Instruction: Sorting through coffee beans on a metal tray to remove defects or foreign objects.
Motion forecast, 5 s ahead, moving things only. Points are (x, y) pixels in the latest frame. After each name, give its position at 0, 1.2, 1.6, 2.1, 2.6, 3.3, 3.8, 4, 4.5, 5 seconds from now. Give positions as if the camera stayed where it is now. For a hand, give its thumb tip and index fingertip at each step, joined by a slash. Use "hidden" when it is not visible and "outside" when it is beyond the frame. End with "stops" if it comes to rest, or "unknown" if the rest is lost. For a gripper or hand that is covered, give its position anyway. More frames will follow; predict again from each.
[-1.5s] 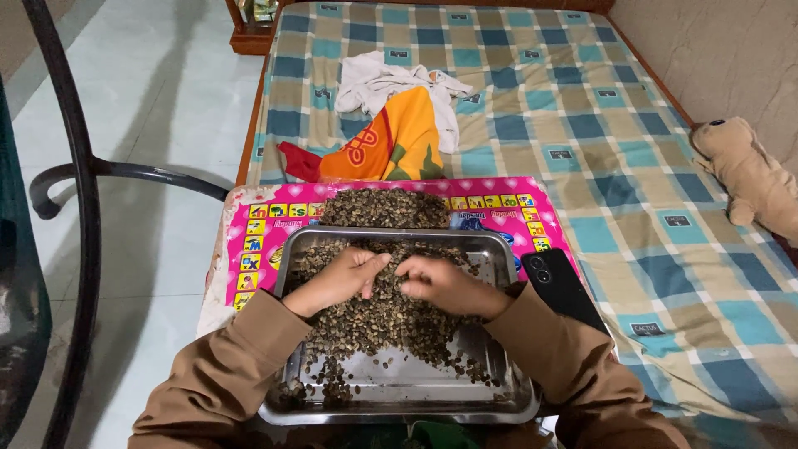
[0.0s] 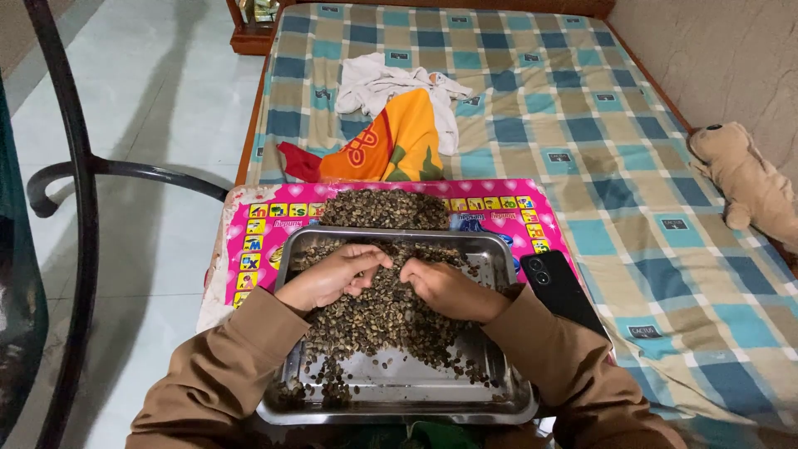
left hand: (381, 254)/(388, 267) (391, 302)/(374, 298) (389, 288)/(373, 294) (390, 289)/(374, 297) (390, 292)/(377, 296) (390, 295)/(373, 298) (390, 294)/(374, 298) (391, 291)/(377, 295) (390, 310)/(370, 305) (373, 244)/(375, 253)
right hand: (414, 278)/(403, 279) (405, 277)/(400, 271) (404, 287)/(401, 278) (406, 291)/(403, 286) (406, 291)/(403, 287) (407, 292)/(400, 284) (407, 291)/(402, 287) (406, 296)/(403, 287) (409, 288)/(406, 284) (404, 317)/(405, 308)

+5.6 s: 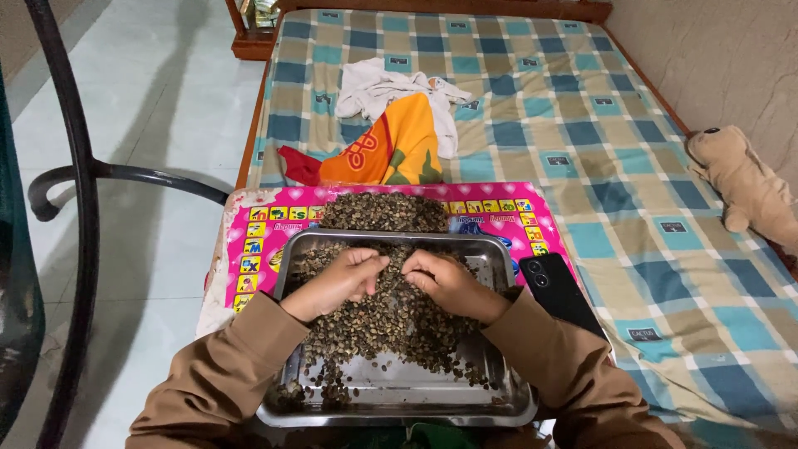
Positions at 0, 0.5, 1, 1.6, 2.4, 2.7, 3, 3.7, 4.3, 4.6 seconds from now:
left hand: (384, 262)/(380, 281) (387, 264)/(374, 282) (391, 273)/(378, 289) (391, 271)/(379, 288) (386, 301)/(372, 283) (388, 284)/(381, 291) (384, 268)/(388, 291) (381, 259)/(383, 275) (386, 280)/(384, 293) (379, 260)/(389, 270)
right hand: (408, 274)/(406, 275) (404, 311)/(401, 296) (405, 289)/(407, 293) (408, 273)/(410, 283) (411, 284)/(410, 285) (418, 269)/(405, 263) (408, 309)/(403, 285) (411, 276)/(402, 265) (416, 282)/(406, 289) (419, 268)/(406, 269)

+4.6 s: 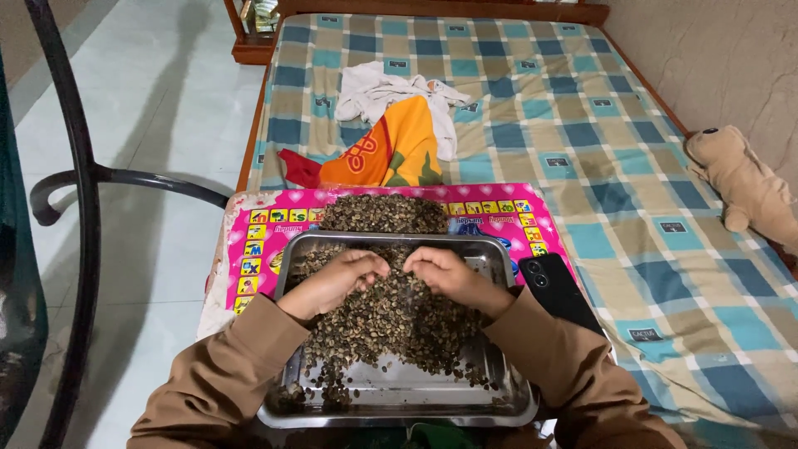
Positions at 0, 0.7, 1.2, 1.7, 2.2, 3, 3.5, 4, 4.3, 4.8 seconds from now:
left hand: (377, 261)/(388, 271) (384, 278)/(381, 290) (381, 264)/(389, 276) (384, 263)/(382, 286) (388, 271)/(388, 287) (390, 288)/(387, 297) (370, 247)/(371, 274) (389, 305)/(376, 304) (378, 257)/(378, 274) (387, 275)/(383, 279)
right hand: (418, 268)/(405, 270) (406, 309)/(405, 295) (409, 293)/(411, 302) (417, 261)/(411, 272) (410, 310)/(397, 288) (428, 273)/(409, 276) (408, 328)/(391, 297) (414, 269)/(401, 273) (400, 289)/(399, 289) (404, 297)/(406, 295)

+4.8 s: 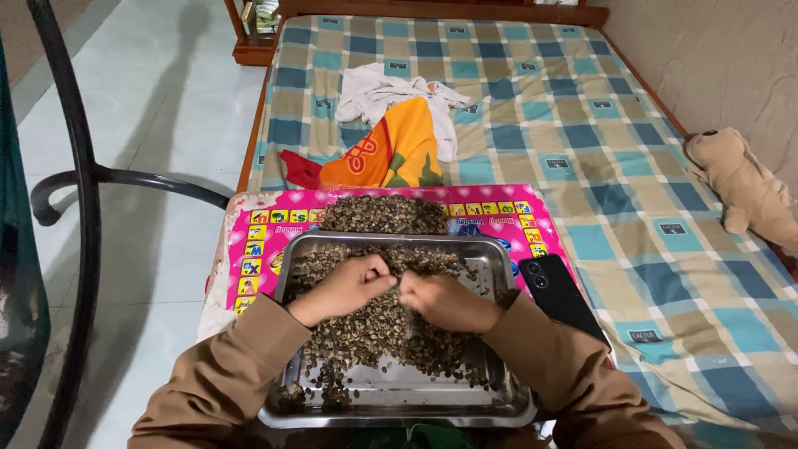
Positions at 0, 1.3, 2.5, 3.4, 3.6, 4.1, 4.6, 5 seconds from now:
loose coffee beans: (383, 318) (381, 319) (381, 315) (387, 302) (387, 302) (384, 311) (381, 306) (397, 319)
left hand: (388, 275)/(384, 279) (380, 265)/(379, 282) (378, 260)/(369, 284) (379, 186)/(385, 196) (353, 236)/(358, 243) (353, 338)/(360, 304) (334, 389)/(347, 345) (375, 297)/(383, 284)
right hand: (405, 296)/(406, 295) (406, 310)/(405, 294) (404, 288)/(404, 291) (405, 200)/(398, 196) (431, 235)/(425, 224) (440, 316)/(419, 293) (477, 362)/(446, 325) (425, 300)/(402, 279)

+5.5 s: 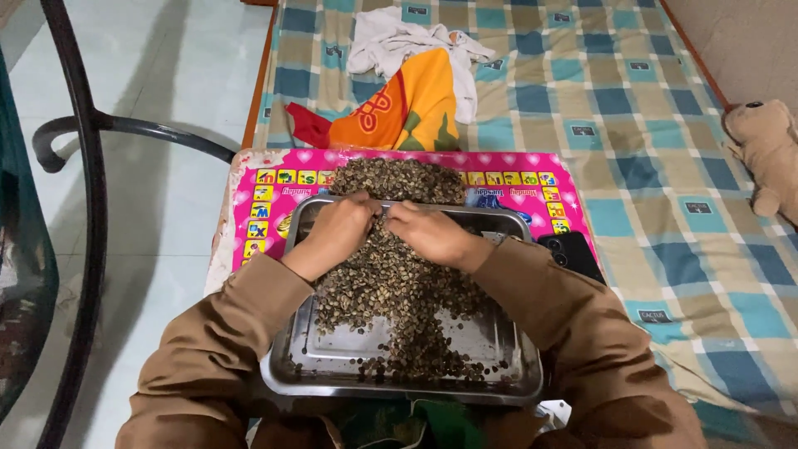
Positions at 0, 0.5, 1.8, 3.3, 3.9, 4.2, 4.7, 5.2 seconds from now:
left hand: (369, 221)/(369, 218) (376, 222)/(381, 212) (360, 234)/(369, 250) (381, 251)/(379, 252) (376, 241)/(373, 243) (357, 223)/(364, 230) (366, 227)/(363, 237) (384, 273)/(368, 273)
right hand: (404, 237)/(396, 230) (412, 210)/(399, 205) (382, 265)/(389, 257) (411, 212)/(403, 213) (388, 258)/(395, 252) (397, 233)/(396, 231) (386, 263)/(388, 254) (408, 230)/(391, 229)

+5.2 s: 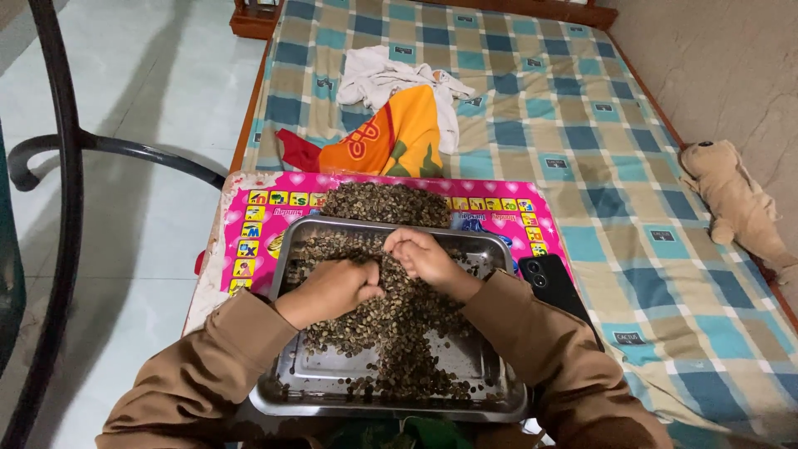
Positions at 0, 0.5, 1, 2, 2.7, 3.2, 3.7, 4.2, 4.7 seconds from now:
left hand: (379, 289)/(364, 289) (364, 236)/(358, 257) (378, 293)/(367, 287) (377, 303)/(368, 298) (357, 232)/(363, 259) (372, 270)/(372, 265) (371, 255)/(351, 272) (382, 305)/(368, 290) (367, 252)/(355, 261)
right hand: (402, 246)/(385, 246) (379, 275)/(383, 276) (398, 242)/(383, 239) (401, 246)/(390, 249) (380, 274)/(385, 272) (401, 248)/(385, 249) (382, 292)/(381, 281) (397, 256)/(378, 239) (390, 271)/(375, 263)

